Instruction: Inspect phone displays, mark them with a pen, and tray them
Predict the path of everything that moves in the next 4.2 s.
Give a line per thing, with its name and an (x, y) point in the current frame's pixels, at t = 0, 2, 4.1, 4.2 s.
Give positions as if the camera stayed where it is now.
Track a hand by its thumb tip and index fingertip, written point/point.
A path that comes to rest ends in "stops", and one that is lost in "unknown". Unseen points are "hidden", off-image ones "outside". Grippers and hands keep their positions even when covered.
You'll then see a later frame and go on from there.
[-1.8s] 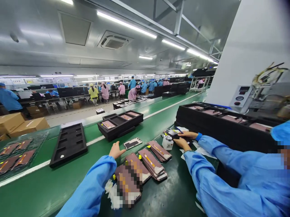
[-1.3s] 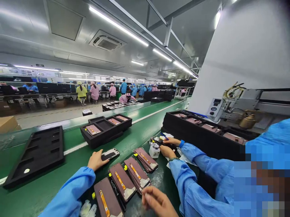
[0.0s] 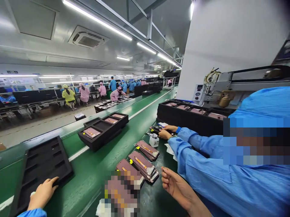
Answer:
right hand: (163, 169)/(163, 170) (167, 131)/(167, 133) (161, 149)/(156, 147) (159, 150)/(155, 147)

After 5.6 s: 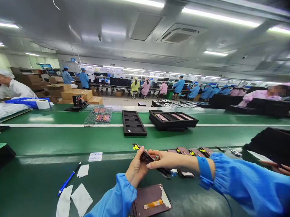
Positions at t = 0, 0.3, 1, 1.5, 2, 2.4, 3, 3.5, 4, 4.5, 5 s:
pink-backed phone display: hidden hidden hidden hidden hidden hidden (126, 134) (132, 121) stops
bunch of pink-backed phone displays: (150, 159) (136, 146) (127, 141) (126, 143) (123, 144) (123, 144) (123, 143) (122, 146) (122, 145) stops
left hand: (143, 146)/(147, 151) (129, 136)/(129, 136) (123, 133)/(123, 132) (120, 134)/(120, 135) (117, 136)/(118, 136) (119, 136)/(119, 136) (117, 136)/(118, 137) (116, 137)/(117, 137) (119, 136)/(117, 137) (118, 135)/(117, 136) (116, 135)/(116, 137)
right hand: (147, 166)/(142, 157) (133, 147)/(129, 141) (128, 140)/(125, 135) (131, 134)/(130, 132) (135, 130)/(133, 127) (130, 131)/(129, 129) (125, 135)/(127, 137) (134, 122)/(134, 119) (127, 124)/(127, 123) (123, 140)/(124, 140) (124, 142)/(123, 141)

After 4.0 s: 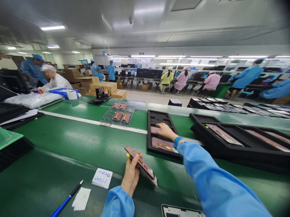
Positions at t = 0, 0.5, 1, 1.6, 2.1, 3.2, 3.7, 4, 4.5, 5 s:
bunch of pink-backed phone displays: (141, 166) (142, 164) (141, 164) (137, 161) (155, 127) (161, 130) (162, 133) (164, 144) stops
left hand: (137, 154)/(134, 151) (137, 155)/(135, 152) (133, 153)/(134, 153) (131, 150)/(123, 145) (129, 149)/(131, 146) (133, 152)/(136, 150) (133, 151)/(137, 150) (133, 151)/(137, 150) (134, 152)/(138, 151) (136, 152)/(140, 153)
right hand: (153, 132)/(153, 129) (144, 169)/(145, 163) (144, 170)/(143, 162) (142, 173)/(137, 156) (158, 136)/(158, 127) (165, 132)/(164, 129) (169, 141)/(166, 135) (172, 150)/(167, 142) (166, 133)/(167, 130) (158, 132)/(158, 129)

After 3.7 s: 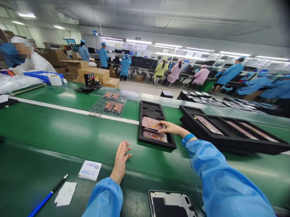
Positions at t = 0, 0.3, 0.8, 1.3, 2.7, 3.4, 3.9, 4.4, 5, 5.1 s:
bunch of pink-backed phone displays: (153, 124) (154, 134) stops
left hand: (123, 143)/(127, 142) (123, 143)/(127, 142) (124, 143)/(128, 143) (126, 144)/(130, 144) (126, 143)/(130, 143) (124, 141)/(129, 142) (127, 140)/(132, 142) (173, 203)/(163, 177) outside/(146, 186) outside/(141, 192)
right hand: (159, 132)/(156, 125) (161, 140)/(157, 133) (156, 124)/(157, 121) (149, 123)/(149, 120) (159, 125)/(159, 122) outside unknown

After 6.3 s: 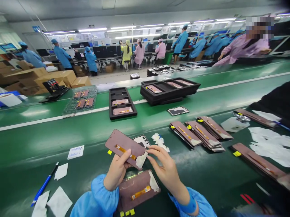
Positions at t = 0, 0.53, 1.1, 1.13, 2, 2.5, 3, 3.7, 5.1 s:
pink-backed phone display: (126, 149) (126, 150) (126, 151) (126, 151) (122, 147) (141, 157) (174, 142) (173, 143) (138, 170)
black and white phone frame: (178, 111) (178, 111) (178, 111) (178, 111) (178, 111) (178, 111) (178, 111) (143, 119) (109, 182)
left hand: (132, 150)/(134, 149) (133, 152)/(135, 151) (132, 153)/(135, 152) (132, 153)/(135, 152) (125, 143)/(126, 143) (141, 152)/(144, 156) (142, 125)/(139, 121) (135, 127)/(131, 118) (116, 178)/(120, 151)
right hand: (151, 156)/(148, 153) (149, 157)/(145, 158) (149, 158)/(146, 161) (149, 158)/(146, 162) (164, 143)/(164, 140) (157, 145)/(147, 165) (179, 136)/(162, 133) (180, 137)/(162, 133) (145, 181)/(137, 160)

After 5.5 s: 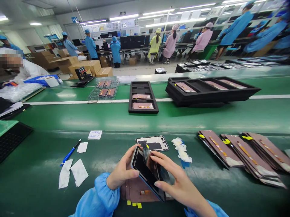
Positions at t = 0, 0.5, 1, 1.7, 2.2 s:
left hand: (138, 174)/(140, 146) (141, 176)/(140, 146) (141, 176)/(140, 146) (141, 178)/(140, 145) (141, 182)/(140, 147)
right hand: (155, 181)/(150, 157) (151, 185)/(146, 161) stops

